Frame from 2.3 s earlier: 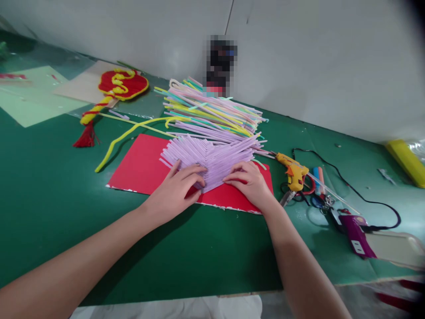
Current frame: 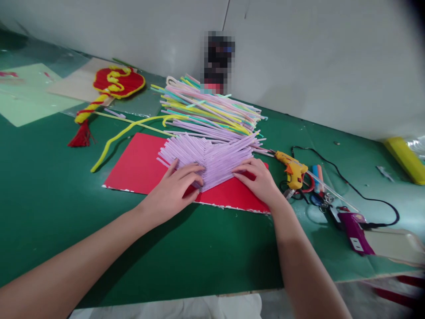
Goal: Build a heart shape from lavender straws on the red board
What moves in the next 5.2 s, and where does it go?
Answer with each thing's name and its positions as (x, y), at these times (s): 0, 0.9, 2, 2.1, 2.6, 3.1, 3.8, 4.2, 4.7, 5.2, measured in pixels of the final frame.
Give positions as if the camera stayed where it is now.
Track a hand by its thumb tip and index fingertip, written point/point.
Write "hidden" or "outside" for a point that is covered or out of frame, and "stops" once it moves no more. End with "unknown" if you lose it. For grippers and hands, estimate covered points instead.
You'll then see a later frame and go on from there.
right hand: (235, 174)/(233, 173) (232, 177)/(230, 174) (234, 173)/(231, 174) (233, 173)/(230, 174) (241, 170)/(237, 169) (239, 171)/(235, 171) (246, 167)/(242, 165) (251, 160)/(250, 164) (247, 157)/(250, 160) (242, 161)/(243, 166)

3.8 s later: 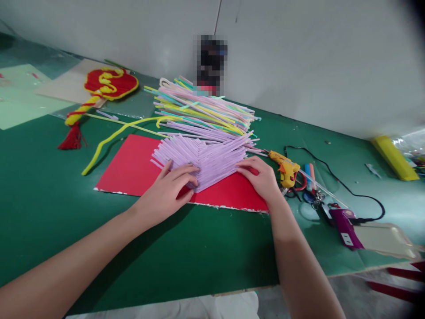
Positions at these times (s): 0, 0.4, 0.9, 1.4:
right hand: (240, 168)/(236, 166) (245, 160)/(245, 164) (241, 157)/(244, 160) (235, 161)/(237, 166)

